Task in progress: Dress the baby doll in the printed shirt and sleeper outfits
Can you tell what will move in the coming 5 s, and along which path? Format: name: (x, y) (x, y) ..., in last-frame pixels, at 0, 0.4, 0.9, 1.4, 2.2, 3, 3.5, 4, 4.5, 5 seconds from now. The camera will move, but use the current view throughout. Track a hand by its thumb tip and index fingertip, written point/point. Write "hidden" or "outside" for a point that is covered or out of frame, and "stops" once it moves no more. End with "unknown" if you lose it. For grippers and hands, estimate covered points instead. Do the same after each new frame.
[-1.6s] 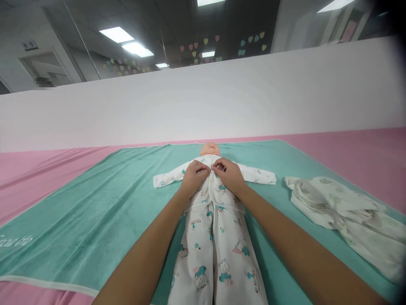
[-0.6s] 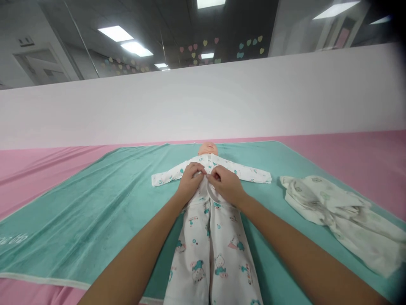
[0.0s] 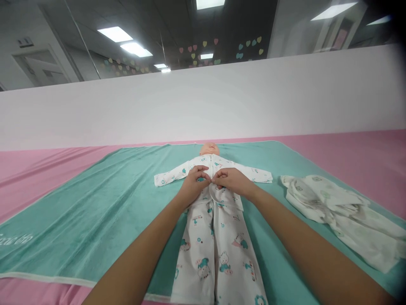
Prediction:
white printed baby shirt: (212, 172) (213, 171) (213, 171) (213, 170) (214, 169) (211, 175) (210, 175) (212, 176) (212, 176) (183, 181)
left hand: (210, 180)/(212, 183) (210, 178)/(211, 182) (210, 178)/(213, 178) (210, 178)/(212, 178) (211, 180)/(209, 182) (156, 171)/(155, 173) (151, 173)/(151, 175) (176, 173)/(170, 173) (174, 180)/(170, 178) (172, 180)/(166, 179)
right hand: (215, 180)/(214, 183) (216, 180)/(215, 184) (216, 178)/(216, 184) (214, 177)/(215, 183) (226, 169)/(227, 175) (267, 169)/(267, 174) (267, 170)/(267, 175) (263, 169)/(264, 175) (262, 169)/(264, 176) (213, 166)/(216, 157)

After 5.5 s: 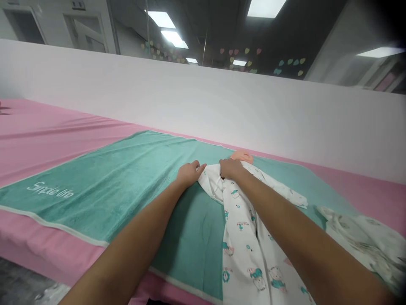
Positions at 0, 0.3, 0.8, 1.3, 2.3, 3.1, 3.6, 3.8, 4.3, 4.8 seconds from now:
white printed baby shirt: (214, 181) (214, 181) (220, 184) (217, 185) (211, 187) (274, 194) (275, 194) (272, 194) (278, 194) (279, 197)
baby doll: (241, 179) (243, 180) (255, 176) (250, 180) (250, 178) (246, 176) (246, 176) (246, 176) (248, 176) (241, 174)
left hand: (204, 165)/(197, 170) (200, 164)/(196, 166) (193, 168)/(192, 169) (192, 169)/(192, 170) (194, 164)/(192, 166) (198, 165)/(196, 166) (197, 164)/(195, 165) (217, 164)/(215, 162) (271, 189)/(271, 174) (266, 183)/(265, 176)
right hand: (222, 176)/(221, 167) (225, 171)/(224, 164) (244, 164)/(241, 157) (234, 168)/(233, 162) (267, 182)/(260, 172) (300, 198)/(296, 190) (303, 194)/(299, 196) (300, 196)/(297, 196) (313, 195)/(306, 195) (319, 195)/(313, 196)

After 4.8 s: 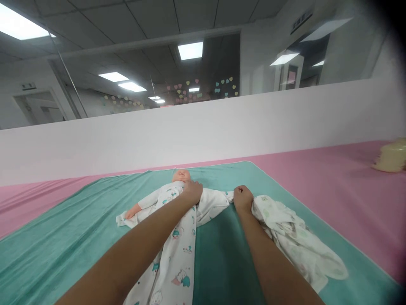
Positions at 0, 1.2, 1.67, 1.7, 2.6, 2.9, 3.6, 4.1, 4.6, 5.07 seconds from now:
white printed baby shirt: (211, 203) (211, 211) stops
white printed baby pants: (173, 256) (173, 256) (173, 256) (173, 256) (173, 256) (173, 256) (172, 247) (174, 249) (172, 253) (171, 257)
left hand: (197, 195)/(199, 188) (200, 190)/(202, 186) (189, 189)/(191, 189) (186, 189)/(188, 189) (160, 204)/(163, 197) (161, 206)/(163, 200) (158, 221)/(159, 213) (159, 223)/(154, 218) (162, 224)/(157, 218) (161, 223)/(152, 226)
right hand: (239, 189)/(236, 191) (238, 187)/(236, 188) (231, 187)/(229, 184) (228, 188)/(226, 185) (212, 197)/(210, 189) (212, 197)/(210, 189) (211, 198)/(210, 190) (189, 198)/(193, 194) (186, 200)/(194, 206) (186, 201)/(198, 207)

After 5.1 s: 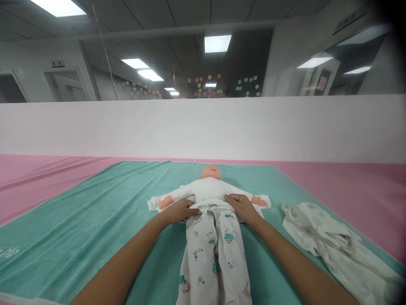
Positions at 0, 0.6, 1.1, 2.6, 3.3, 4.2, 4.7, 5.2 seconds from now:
left hand: (202, 214)/(190, 215) (203, 210)/(194, 216) (203, 210)/(195, 216) (203, 209)/(198, 215) (202, 209)/(200, 215) (202, 209)/(199, 214) (202, 209)/(199, 215) (202, 212)/(195, 217)
right hand: (226, 196)/(238, 204) (228, 196)/(238, 205) (229, 195)/(238, 205) (230, 195)/(239, 204) (229, 195)/(238, 204) (229, 195)/(238, 205) (229, 196)/(238, 205) (229, 206)/(236, 209)

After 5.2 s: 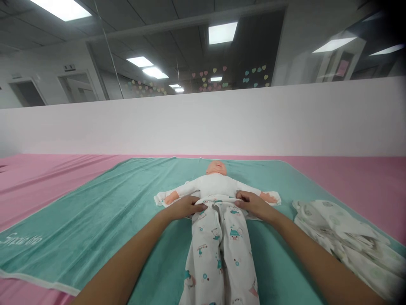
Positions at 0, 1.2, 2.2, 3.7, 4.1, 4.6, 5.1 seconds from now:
white printed baby pants: (221, 248) (220, 252) (219, 250) (218, 250) (221, 244) (216, 243) (221, 240)
left hand: (207, 208)/(200, 213) (206, 216)/(195, 217) (205, 212)/(199, 218) (197, 251)/(208, 228) (203, 233)/(198, 234) (194, 266)/(216, 224) (212, 237)/(213, 217)
right hand: (235, 202)/(242, 205) (233, 213)/(244, 214) (231, 208)/(240, 215) (243, 248)/(241, 235) (243, 229)/(251, 231) (233, 248)/(218, 212) (230, 215)/(230, 212)

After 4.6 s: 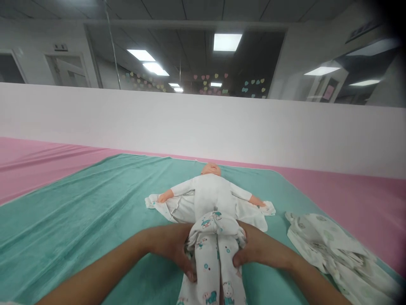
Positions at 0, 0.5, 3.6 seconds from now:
left hand: (191, 283)/(215, 233) (210, 249)/(211, 225) unknown
right hand: (235, 264)/(218, 221) (229, 224)/(228, 220) unknown

